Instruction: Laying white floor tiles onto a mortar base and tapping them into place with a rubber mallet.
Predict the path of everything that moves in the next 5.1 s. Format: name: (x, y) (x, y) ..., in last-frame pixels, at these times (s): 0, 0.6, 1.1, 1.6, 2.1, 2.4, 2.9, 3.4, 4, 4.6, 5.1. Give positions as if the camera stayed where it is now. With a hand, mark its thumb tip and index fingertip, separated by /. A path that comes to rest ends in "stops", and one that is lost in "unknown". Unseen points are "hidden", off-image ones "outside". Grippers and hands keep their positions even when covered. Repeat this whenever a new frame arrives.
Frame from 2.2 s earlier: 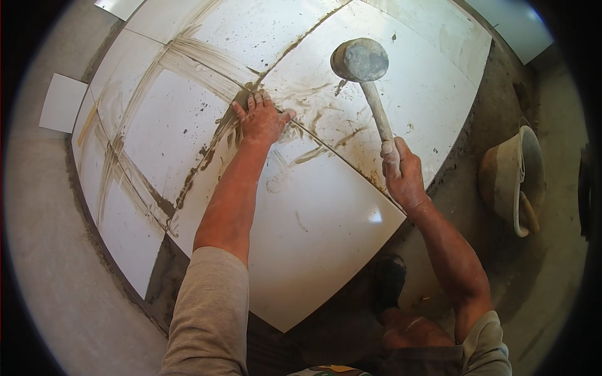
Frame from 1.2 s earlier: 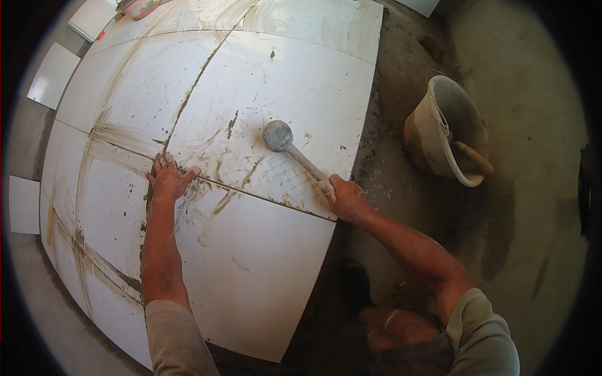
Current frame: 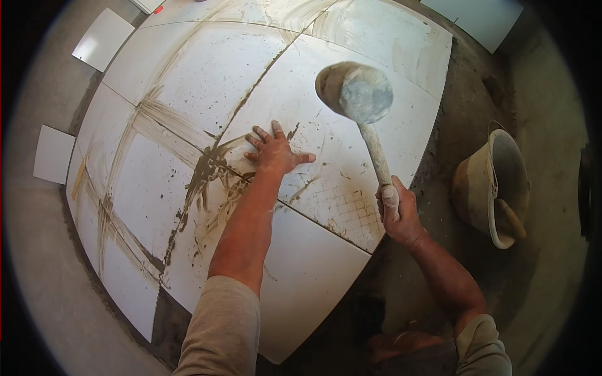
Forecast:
rubber mallet with wooden handle: (367, 130) (371, 105) (360, 110) (351, 100) (344, 116) (357, 106) (338, 95) (366, 124) (355, 124) stops
right hand: (379, 189)/(381, 198) (383, 176)/(382, 188) (382, 168)/(381, 183) (376, 156)/(380, 169) (369, 159)/(378, 170) (381, 166)/(385, 176) (369, 157)/(381, 165) (389, 172)/(401, 179) (396, 208)/(408, 192) (377, 253)/(389, 240) (361, 266)/(366, 262)

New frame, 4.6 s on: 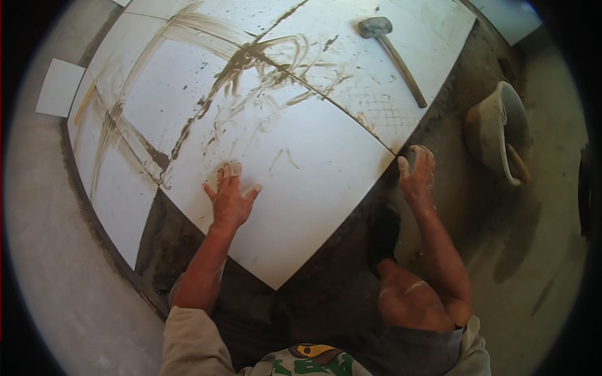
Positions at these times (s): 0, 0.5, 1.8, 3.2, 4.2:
left hand: (259, 189)/(237, 165) (255, 195)/(245, 194) (184, 362)/(180, 333) outside/(182, 374) outside/(399, 58)
right hand: (404, 160)/(416, 148) (390, 168)/(395, 164) (466, 265)/(468, 267) outside unknown

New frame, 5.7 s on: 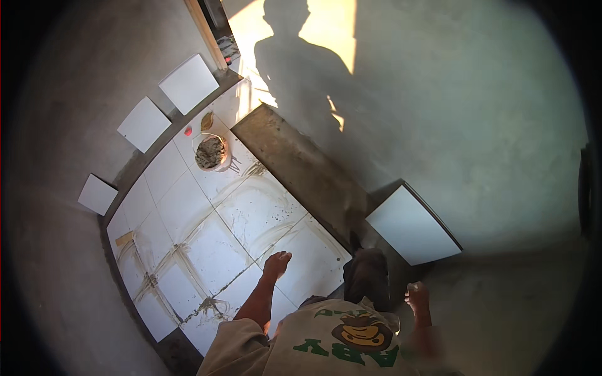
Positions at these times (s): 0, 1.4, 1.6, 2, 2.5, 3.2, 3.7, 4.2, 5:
worn yellow sponge: (207, 121) (207, 121) (207, 121) (207, 121) (211, 110) (191, 110) (228, 142) (304, 171) (362, 326)
left hand: (291, 252)/(286, 252) (220, 145)/(220, 151) (247, 143)/(250, 149) (231, 123)/(234, 129) (224, 113)/(227, 122) (198, 100)/(199, 106) (225, 129)/(227, 148) (316, 181)/(319, 188) (377, 329)/(372, 326)
right hand: (410, 284)/(408, 287) (262, 97)/(263, 99) (234, 118)/(231, 121) (220, 131)/(217, 134) (211, 108)/(211, 108) (193, 103)/(188, 110) (229, 125)/(227, 144) (287, 149)/(297, 182) (380, 308)/(367, 322)

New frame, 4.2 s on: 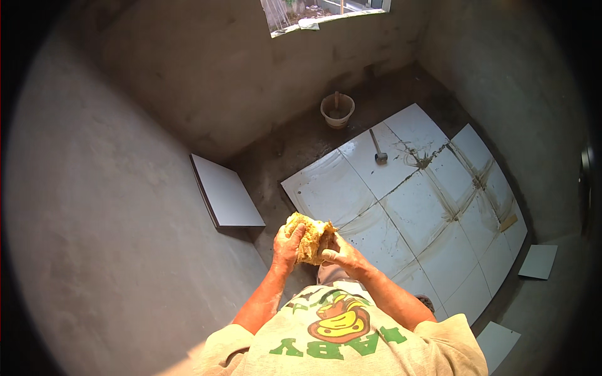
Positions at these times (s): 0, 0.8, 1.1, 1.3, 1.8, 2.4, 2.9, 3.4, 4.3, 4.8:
worn yellow sponge: (311, 238) (284, 99) (319, 96) (330, 91) (376, 129) (360, 145) (413, 106) (409, 103) (413, 91) (422, 89)
left hand: (301, 225)/(301, 225) (274, 95)/(278, 102) (301, 101)/(297, 107) (297, 83)/(293, 89) (354, 44)/(353, 49) (372, 43)/(371, 47) (401, 34)/(400, 37) (416, 42)/(415, 45) (468, 78)/(467, 79) (464, 115)/(461, 116)
right hand: (324, 252)/(322, 232) (269, 106)/(281, 103) (316, 98)/(319, 93) (326, 89)/(332, 91) (373, 121)/(380, 128) (362, 140)/(361, 148) (412, 101)/(419, 107) (409, 100)/(413, 107) (413, 90)/(409, 98) (419, 85)/(411, 90)

